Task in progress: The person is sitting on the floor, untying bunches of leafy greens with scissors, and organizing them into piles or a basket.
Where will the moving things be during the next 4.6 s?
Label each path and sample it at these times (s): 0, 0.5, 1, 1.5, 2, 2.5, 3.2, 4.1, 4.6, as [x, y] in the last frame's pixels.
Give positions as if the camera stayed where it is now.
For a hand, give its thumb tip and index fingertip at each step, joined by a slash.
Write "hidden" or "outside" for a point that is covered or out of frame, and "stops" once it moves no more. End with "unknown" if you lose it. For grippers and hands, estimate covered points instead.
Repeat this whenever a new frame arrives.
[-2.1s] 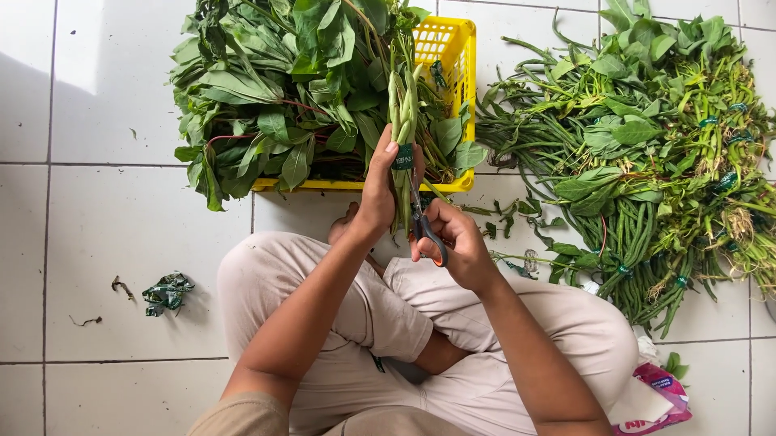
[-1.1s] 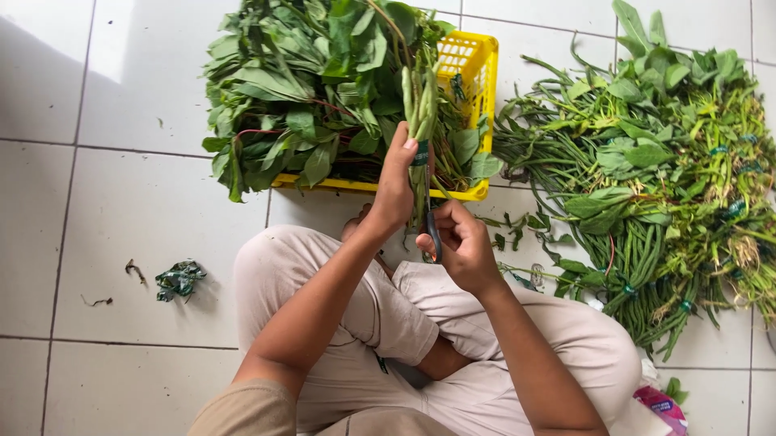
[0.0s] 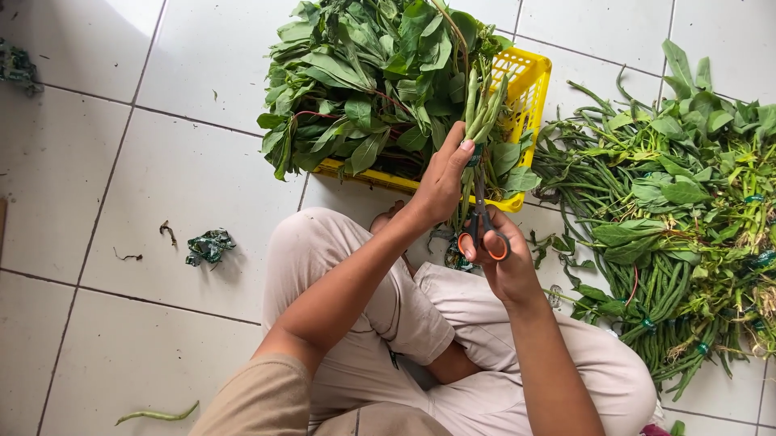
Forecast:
orange-and-black scissors: [480, 220] [479, 219] [478, 219] [477, 221] [478, 220] [499, 222] [493, 220] stops
left hand: [467, 139]/[485, 137] [469, 141]/[484, 139] [474, 141]/[488, 145] [475, 140]/[489, 131] [474, 142]/[494, 130] [488, 150]/[500, 146] [482, 146]/[497, 138] [468, 144]/[488, 157] [469, 156]/[493, 130]
right hand: [490, 229]/[470, 223] [478, 232]/[479, 228] [468, 235]/[474, 229] [462, 234]/[477, 221] [464, 235]/[477, 220] [509, 230]/[480, 223] [493, 231]/[492, 227] [497, 232]/[489, 226] [501, 236]/[483, 225]

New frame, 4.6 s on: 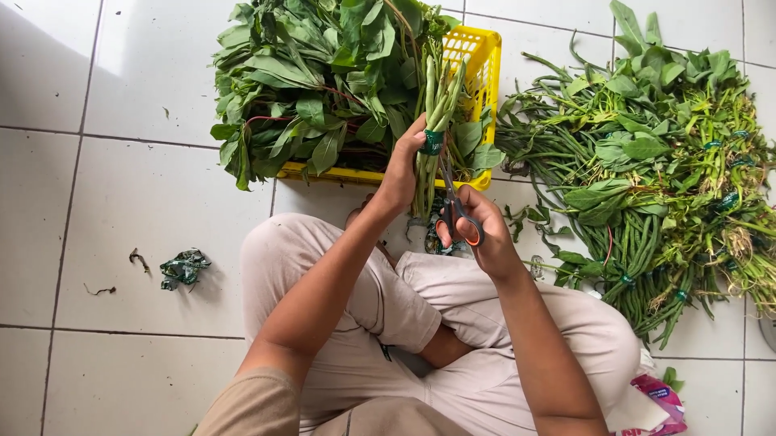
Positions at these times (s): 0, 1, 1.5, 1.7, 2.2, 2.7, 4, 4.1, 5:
left hand: [422, 144]/[443, 113] [431, 137]/[429, 103] [428, 136]/[427, 101] [429, 135]/[442, 97] [417, 134]/[454, 138] [406, 125]/[444, 122] [432, 143]/[440, 106] [432, 142]/[442, 110] [419, 134]/[451, 141]
right hand: [461, 220]/[446, 211] [453, 224]/[449, 218] [430, 221]/[442, 211] [427, 222]/[447, 205] [445, 230]/[451, 216] [459, 235]/[462, 218] [456, 226]/[458, 216] [455, 225]/[456, 216] [446, 226]/[449, 216]

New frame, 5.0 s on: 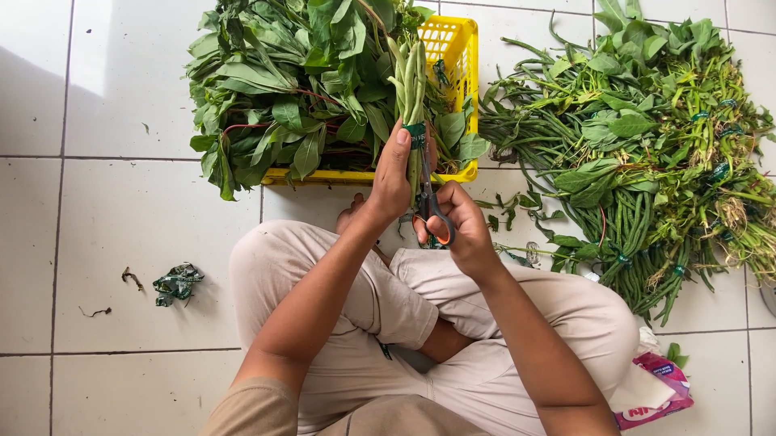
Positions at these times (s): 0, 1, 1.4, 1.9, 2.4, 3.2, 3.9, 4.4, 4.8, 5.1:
orange-and-black scissors: [429, 203] [487, 169] [430, 205] [428, 201] [422, 208] [428, 201] [444, 190] [464, 230] stops
taped bunch of pale green beans: [413, 122] [422, 135] [417, 123] [423, 125] [425, 125] [424, 129] [428, 124] [368, 118] [452, 164] outside
left hand: [396, 129]/[430, 134] [401, 125]/[429, 156] [397, 123]/[429, 143] [404, 126]/[433, 143] [408, 133]/[440, 148] [403, 135]/[438, 149] [410, 136]/[436, 133] [353, 111]/[390, 119] [439, 182]/[459, 153] [460, 255]/[477, 180]
right hand: [431, 221]/[434, 211] [480, 181]/[488, 173] [434, 225]/[435, 213] [430, 216]/[435, 206] [410, 218]/[432, 197] [438, 217]/[436, 203] [440, 209]/[446, 199] [453, 250]/[471, 214] [476, 238]/[488, 212] outside

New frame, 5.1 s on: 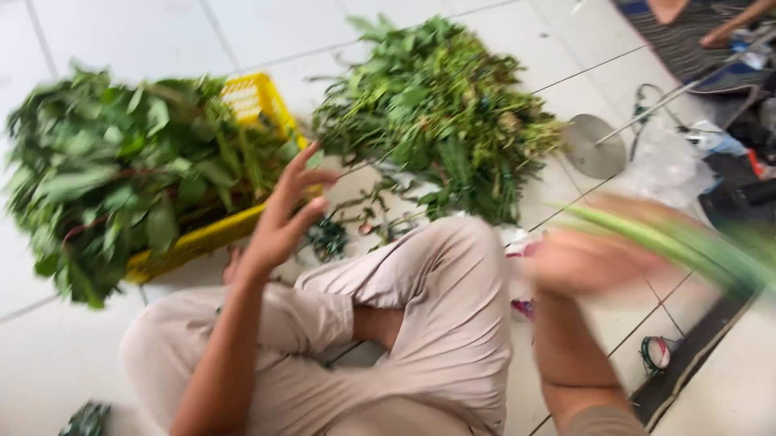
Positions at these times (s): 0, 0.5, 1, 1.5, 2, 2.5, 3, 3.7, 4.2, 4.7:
water spinach bunch with wide green tape: hidden hidden hidden hidden hidden [522, 73] [508, 65] [487, 126] [541, 178] [403, 173]
water spinach bunch with narrow green tape: hidden hidden hidden hidden hidden [459, 78] [485, 44] [462, 107] [473, 148] hidden
slim taped bunch of greens with roots: hidden hidden hidden hidden hidden [499, 61] [502, 38] [484, 101] hidden hidden
bunch of dark green long beans: [458, 176] [458, 176] [458, 176] [464, 167] [488, 173] [476, 196] stops
left hand: [325, 199]/[311, 144] [323, 193]/[335, 179] [367, 213]/[374, 204] [434, 194]/[437, 191] [498, 119]/[502, 112] [468, 94]/[441, 80] [476, 88]/[473, 67] [447, 150]/[436, 130] [444, 165]/[432, 155] [403, 225]/[416, 218]
right hand: [574, 175]/[582, 154] [440, 222]/[440, 211] [452, 194]/[450, 184] [463, 187]/[481, 183] [496, 201]/[499, 192] [510, 75]/[518, 74] [505, 89]/[510, 85] [471, 151]/[473, 164] [521, 241]/[516, 219] [412, 271]/[404, 243]

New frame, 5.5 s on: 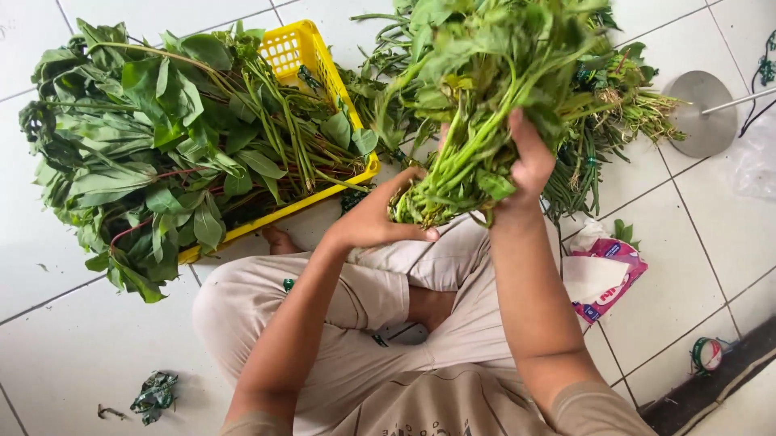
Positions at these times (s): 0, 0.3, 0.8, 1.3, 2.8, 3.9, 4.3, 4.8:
orange-and-black scissors: hidden hidden [417, 209] hidden [481, 412] [436, 240] [426, 156] [391, 175]
water spinach bunch with wide green tape: [483, 121] [429, 108] [385, 110] [397, 107] [427, 301] [304, 117] [293, 69] [322, 38]
left hand: [428, 238]/[424, 175] [408, 221]/[411, 205] [380, 155]/[378, 155] [400, 166]/[378, 125] [482, 361]/[467, 312] [359, 184]/[341, 130] [318, 124]/[343, 110] [352, 88]/[314, 54]
right hand: [520, 121]/[494, 110] [472, 66]/[457, 40] [414, 226]/[418, 211] [414, 210]/[414, 191] [488, 387]/[516, 395] [419, 261]/[429, 212] [419, 176]/[405, 153] [394, 199]/[389, 183]

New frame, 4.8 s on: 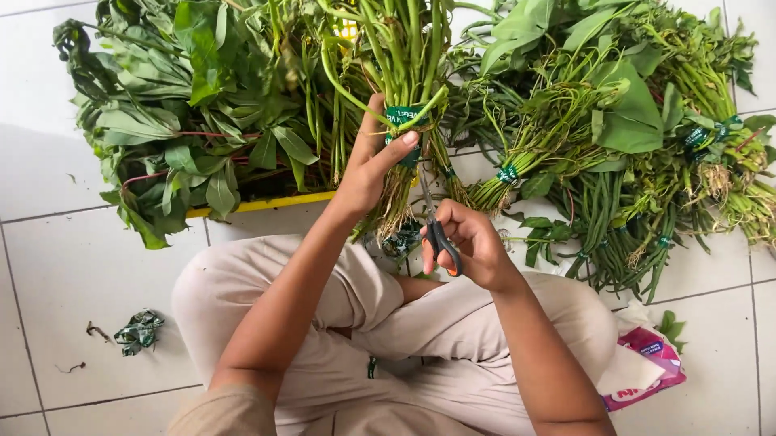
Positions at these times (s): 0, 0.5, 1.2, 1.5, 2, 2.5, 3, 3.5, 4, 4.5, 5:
orange-and-black scissors: [435, 233] [426, 226] [424, 230] [421, 230] [419, 225] [431, 215] [470, 228] [452, 246] stops
water spinach bunch with wide green tape: [400, 79] [385, 85] [380, 92] [380, 94] [381, 94] [398, 104] [389, 99] [395, 102] [410, 113] [405, 119] [381, 133]
left hand: [417, 138]/[387, 87] [391, 134]/[373, 97] [368, 137]/[364, 101] [370, 141]/[365, 97] [382, 147]/[379, 102] [398, 152]/[388, 108] [412, 164]/[374, 112] [405, 180]/[382, 122] [422, 186]/[404, 129] [442, 190]/[426, 144] [418, 208]/[425, 172]
right hand: [433, 260]/[431, 235] [432, 253]/[424, 242] [429, 252]/[420, 240] [425, 248]/[418, 235] [408, 241]/[418, 222] [419, 235]/[436, 211] [477, 236]/[476, 227] [465, 207]/[453, 200] [443, 197]/[447, 196] [451, 206]/[448, 216] [475, 196]/[471, 208]

